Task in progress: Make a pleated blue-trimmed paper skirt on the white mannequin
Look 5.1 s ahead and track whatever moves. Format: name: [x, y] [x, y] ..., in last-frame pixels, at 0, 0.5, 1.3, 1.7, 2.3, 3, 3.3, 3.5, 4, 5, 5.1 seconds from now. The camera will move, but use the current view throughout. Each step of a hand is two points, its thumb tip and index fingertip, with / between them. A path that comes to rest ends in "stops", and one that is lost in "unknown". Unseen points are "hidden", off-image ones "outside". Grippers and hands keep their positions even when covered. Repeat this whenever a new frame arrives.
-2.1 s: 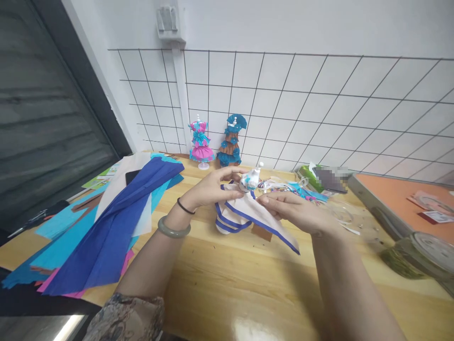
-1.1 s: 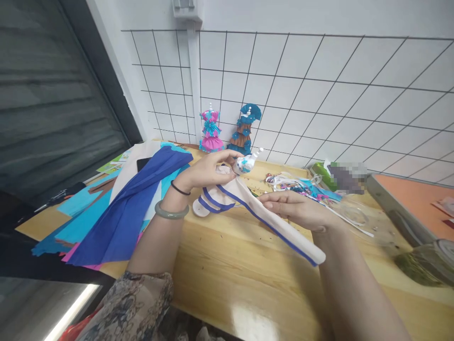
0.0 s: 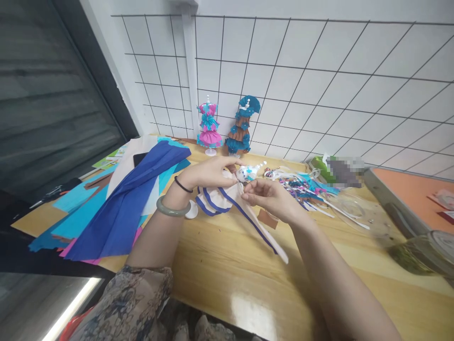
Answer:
white mini mannequin with tiered skirt: [245, 175] [246, 171] [264, 167] [265, 168] [265, 167] [267, 166] stops
blue-trimmed white paper strip: [245, 207] [246, 204] [261, 193] [260, 194] [260, 194] [260, 192] [260, 192] [260, 191] [261, 188] stops
left hand: [234, 181]/[247, 167] [235, 179]/[245, 163] [260, 181]/[268, 160] [261, 185]/[270, 157] [260, 181]/[270, 158] [262, 181]/[270, 155] [261, 182]/[269, 155] [261, 180]/[270, 154] [262, 180]/[268, 155] [266, 178]/[268, 157] [267, 177]/[266, 157]
right hand: [242, 197]/[245, 195] [242, 196]/[243, 199] [261, 184]/[265, 190] [264, 183]/[265, 188] [264, 184]/[260, 186] [263, 182]/[259, 183] [265, 182]/[261, 183] [266, 182]/[261, 184] [264, 180]/[260, 181] [263, 176]/[269, 181] [264, 177]/[267, 182]

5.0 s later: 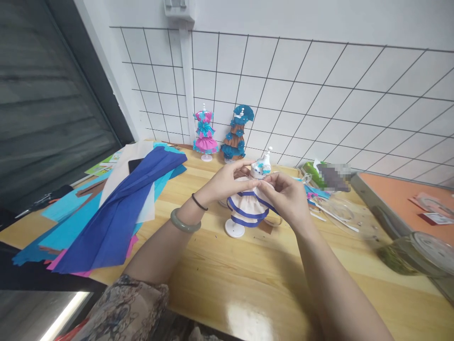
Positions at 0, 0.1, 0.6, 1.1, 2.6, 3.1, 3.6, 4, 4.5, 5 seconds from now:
white mini mannequin with tiered skirt: [260, 170] [260, 170] [246, 161] [244, 161] [253, 172] [251, 178] [250, 174] [253, 173] stops
blue-trimmed white paper strip: [255, 193] [255, 193] [249, 180] [246, 181] [252, 194] [250, 199] [250, 196] [257, 197] [254, 198] [254, 195]
left hand: [260, 185]/[262, 164] [261, 183]/[260, 164] [248, 170]/[245, 159] [247, 168]/[246, 163] [251, 181]/[253, 166] [247, 179]/[247, 166] [247, 181]/[247, 167] [248, 179]/[255, 165] [252, 182]/[261, 167] [248, 186]/[258, 165]
right hand: [258, 183]/[263, 187] [258, 183]/[262, 188] [253, 189]/[253, 180] [250, 193]/[243, 194] unknown

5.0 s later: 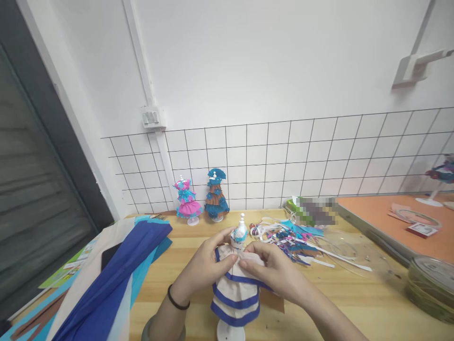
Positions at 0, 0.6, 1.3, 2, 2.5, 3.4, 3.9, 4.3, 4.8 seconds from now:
blue-trimmed white paper strip: [244, 268] [241, 271] [241, 272] [243, 272] [241, 270] [235, 277] stops
left hand: [236, 257]/[239, 229] [235, 257]/[239, 228] [236, 257]/[243, 229] [243, 255]/[244, 229] [236, 252]/[229, 228] [233, 259]/[232, 229] [236, 263]/[236, 233] stops
right hand: [240, 261]/[245, 268] [242, 259]/[239, 266] [242, 255]/[244, 262] [244, 255]/[249, 263] [244, 258]/[246, 266] [240, 269]/[235, 275] [238, 267]/[236, 276] [242, 270]/[237, 280] [243, 270]/[235, 275]

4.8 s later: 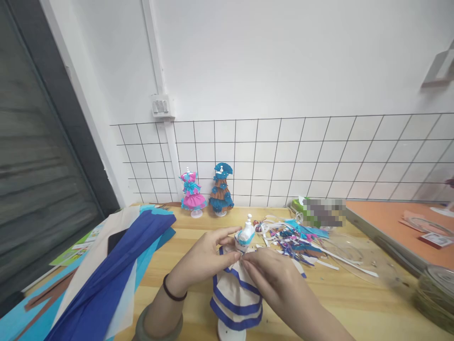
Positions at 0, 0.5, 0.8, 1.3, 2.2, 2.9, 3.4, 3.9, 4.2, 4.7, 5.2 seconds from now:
blue-trimmed white paper strip: [240, 273] [244, 274] [245, 274] [246, 271] [244, 273] [244, 274] [245, 271] [247, 267] [250, 275] [246, 272] [253, 290]
left hand: [244, 257]/[244, 228] [241, 257]/[243, 228] [242, 257]/[245, 228] [249, 257]/[248, 228] [248, 259]/[246, 229] [242, 257]/[246, 228] [241, 257]/[236, 219] [238, 252]/[234, 215] [238, 260]/[243, 218] [225, 254]/[233, 214] [231, 262]/[240, 222]
right hand: [249, 264]/[241, 269] [249, 256]/[246, 265] [247, 254]/[246, 264] [252, 254]/[251, 262] [251, 257]/[251, 265] [251, 263]/[246, 271] [248, 260]/[247, 266] [257, 263]/[253, 261] [256, 280]/[249, 275] [267, 293]/[264, 286] [248, 277]/[253, 277]

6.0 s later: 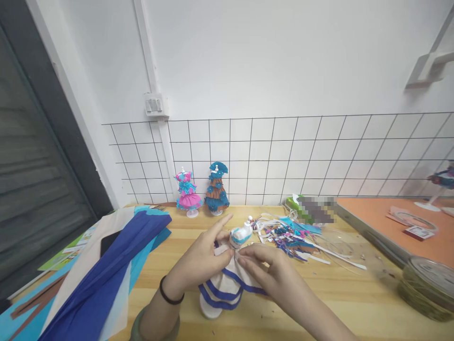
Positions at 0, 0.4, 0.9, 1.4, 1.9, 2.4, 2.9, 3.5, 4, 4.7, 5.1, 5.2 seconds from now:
blue-trimmed white paper strip: [242, 274] [247, 270] [247, 268] [247, 266] [247, 267] [248, 266] [250, 268] [247, 266] [246, 269] [245, 273] stops
left hand: [234, 251]/[231, 213] [240, 249]/[235, 213] [239, 254]/[236, 216] [239, 250]/[235, 216] [246, 250]/[236, 215] [241, 248]/[239, 215] [241, 251]/[235, 215] [238, 249]/[232, 213] [237, 253]/[233, 216] [240, 257]/[237, 219] stops
right hand: [242, 260]/[236, 264] [248, 257]/[240, 261] [247, 253]/[247, 261] [248, 249]/[247, 258] [249, 249]/[249, 257] [249, 251]/[249, 260] [251, 251]/[254, 257] [245, 265]/[251, 251] [247, 257]/[249, 262] [245, 263]/[257, 267] [250, 271]/[260, 272] [252, 274]/[259, 271]

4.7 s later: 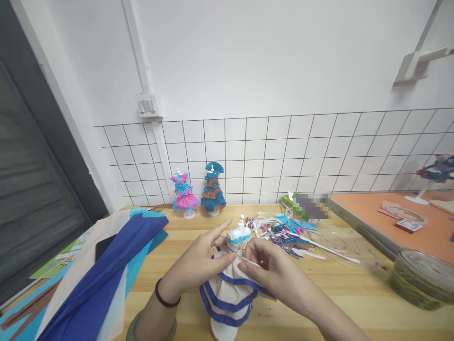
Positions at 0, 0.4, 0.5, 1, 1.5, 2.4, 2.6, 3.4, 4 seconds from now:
blue-trimmed white paper strip: [240, 272] [241, 271] [241, 272] [248, 278] [244, 279] [242, 276] [243, 277] [242, 276] [238, 275]
right hand: [240, 262]/[252, 266] [246, 270]/[255, 270] [247, 273]/[255, 269] [245, 261]/[251, 278] [244, 266]/[239, 274] [244, 264]/[242, 273] [244, 263]/[242, 275] [242, 262]/[239, 275] [241, 260]/[244, 271]

